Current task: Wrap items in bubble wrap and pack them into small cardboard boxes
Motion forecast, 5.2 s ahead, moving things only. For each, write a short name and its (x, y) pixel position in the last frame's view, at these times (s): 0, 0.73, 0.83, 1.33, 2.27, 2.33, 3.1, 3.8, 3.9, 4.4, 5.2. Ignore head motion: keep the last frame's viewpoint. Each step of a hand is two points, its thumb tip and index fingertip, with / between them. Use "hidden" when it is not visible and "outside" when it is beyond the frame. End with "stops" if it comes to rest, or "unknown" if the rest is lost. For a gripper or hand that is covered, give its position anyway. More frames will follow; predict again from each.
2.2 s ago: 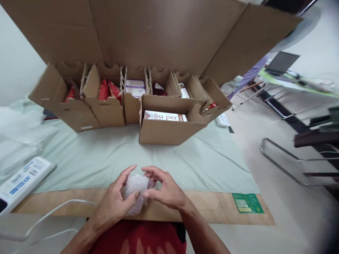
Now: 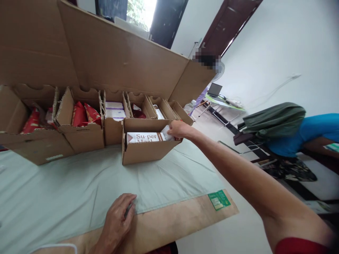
clear bubble wrap sheet: (166, 132) (182, 142) (184, 143) (198, 152) (198, 152) (198, 152) (198, 152) (198, 152) hidden hidden hidden
cardboard box with Super Meal packet: (149, 145) (149, 145) (149, 145) (149, 145) (162, 159) (158, 160) (157, 174) (217, 161) (212, 152) (196, 129) (187, 120)
cardboard box with rice cracker packet: (181, 112) (181, 112) (181, 112) (181, 112) (181, 112) (181, 112) (181, 112) (181, 112) (181, 112) (181, 112) (181, 124)
left hand: (132, 204)/(137, 198) (133, 201)/(137, 194) (132, 195)/(131, 181) (138, 155)/(127, 140) (151, 178)/(140, 156) (144, 180)/(132, 159) (141, 179)/(132, 164) (150, 204)/(158, 189) (151, 203)/(158, 190) (146, 202)/(154, 192) (150, 201)/(156, 193)
right hand: (172, 132)/(171, 132) (165, 138)/(164, 135) (166, 136)/(167, 134) (170, 151)/(168, 142) (191, 162)/(188, 155) (184, 167)/(182, 157) (184, 201)/(184, 157) (220, 173)/(246, 169) (214, 162)/(238, 158) (192, 137)/(210, 134) (184, 132)/(183, 126)

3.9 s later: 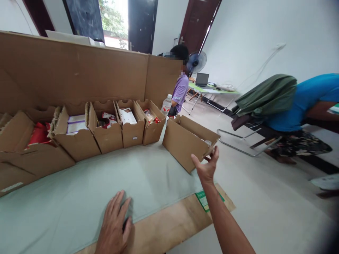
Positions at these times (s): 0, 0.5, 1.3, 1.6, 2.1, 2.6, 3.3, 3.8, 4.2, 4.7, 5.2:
cardboard box with Super Meal packet: (190, 144) (174, 123) (163, 116) stops
cardboard box with rice cracker packet: (152, 122) (152, 122) (150, 121) (158, 136) (180, 188) (109, 158) (104, 152) stops
clear bubble wrap sheet: hidden hidden hidden hidden hidden hidden outside outside (77, 209) (113, 199) (118, 194)
left hand: (125, 215)/(131, 198) (124, 214)/(131, 201) (124, 213)/(131, 202) (122, 213)/(128, 200) (138, 212)/(137, 189) (95, 188)/(81, 173) (89, 235)/(89, 208) (97, 228)/(98, 209) outside/(73, 244) (96, 213)/(101, 197) (102, 216)/(107, 205)
right hand: (192, 154)/(216, 145) (169, 132)/(187, 125) (156, 129)/(155, 123) (172, 150)/(168, 148) (206, 223)/(210, 197) (135, 171)/(136, 154) (27, 222)/(15, 230) outside (110, 186)/(118, 181) (128, 196)/(124, 182) outside/(54, 230)

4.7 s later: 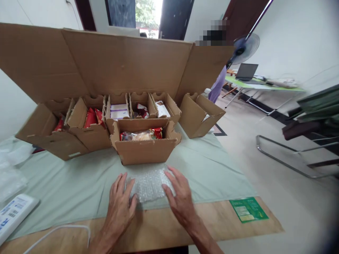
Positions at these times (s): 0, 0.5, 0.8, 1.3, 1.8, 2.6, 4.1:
clear bubble wrap sheet: (149, 186) (152, 182) (149, 184) (150, 197) (147, 200) (149, 212) (144, 199)
left hand: (133, 193)/(136, 181) (139, 198)/(141, 189) (127, 193)/(130, 184) (128, 192)/(129, 188) (124, 187)/(126, 177) (126, 194)/(127, 201) (140, 211)/(143, 188)
right hand: (162, 186)/(159, 173) (107, 230)/(110, 197) (169, 178)/(170, 171) (171, 185)/(174, 186) (174, 183)/(181, 195) (178, 183)/(181, 193) (149, 196)/(147, 180)

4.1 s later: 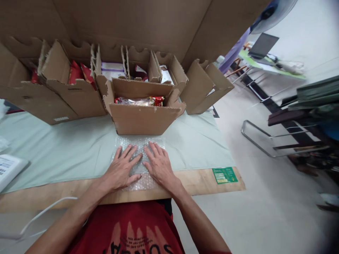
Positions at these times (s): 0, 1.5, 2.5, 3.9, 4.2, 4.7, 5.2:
clear bubble wrap sheet: (140, 164) (142, 167) (143, 164) (138, 171) (135, 170) (132, 159) (129, 160)
left hand: (137, 173)/(140, 155) (126, 190)/(137, 175) (117, 170)/(122, 165) (124, 171)/(137, 163) (126, 193)/(136, 181) (124, 170)/(125, 157) (123, 181)/(129, 176)
right hand: (146, 161)/(145, 149) outside/(150, 240) (186, 180)/(168, 160) (148, 192)/(144, 185) (151, 181)/(146, 177) (142, 180)/(134, 172) (140, 174)/(132, 172)

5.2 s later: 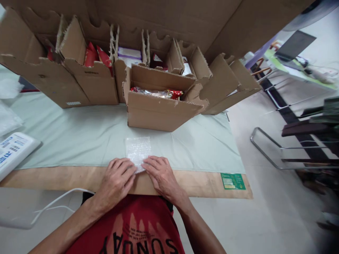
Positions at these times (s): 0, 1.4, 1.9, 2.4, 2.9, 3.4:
cardboard box with rice cracker packet: (162, 103) (162, 103) (163, 102) (163, 104) (163, 100) (177, 120)
clear bubble wrap sheet: (138, 154) (166, 165) (212, 86) (180, 111) (181, 108) (181, 108)
left hand: (132, 173)/(138, 170) (150, 161)/(154, 138) (136, 117)/(146, 111) (138, 118)/(148, 112) (140, 109)/(120, 87) (146, 134)/(136, 118)
right hand: (148, 169)/(140, 166) (167, 164)/(167, 161) (226, 88)/(224, 84) (184, 108)/(187, 111) (215, 111)/(213, 104) (202, 140)/(198, 135)

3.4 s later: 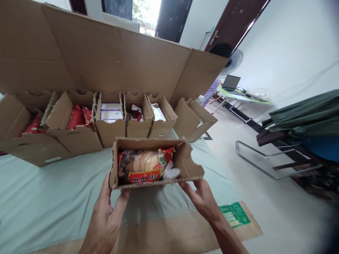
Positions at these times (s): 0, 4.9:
cardboard box with rice cracker packet: (153, 165) (178, 116)
left hand: (123, 188)/(115, 168) (132, 215)/(139, 209)
right hand: (179, 180)/(177, 174) (166, 129)/(163, 127)

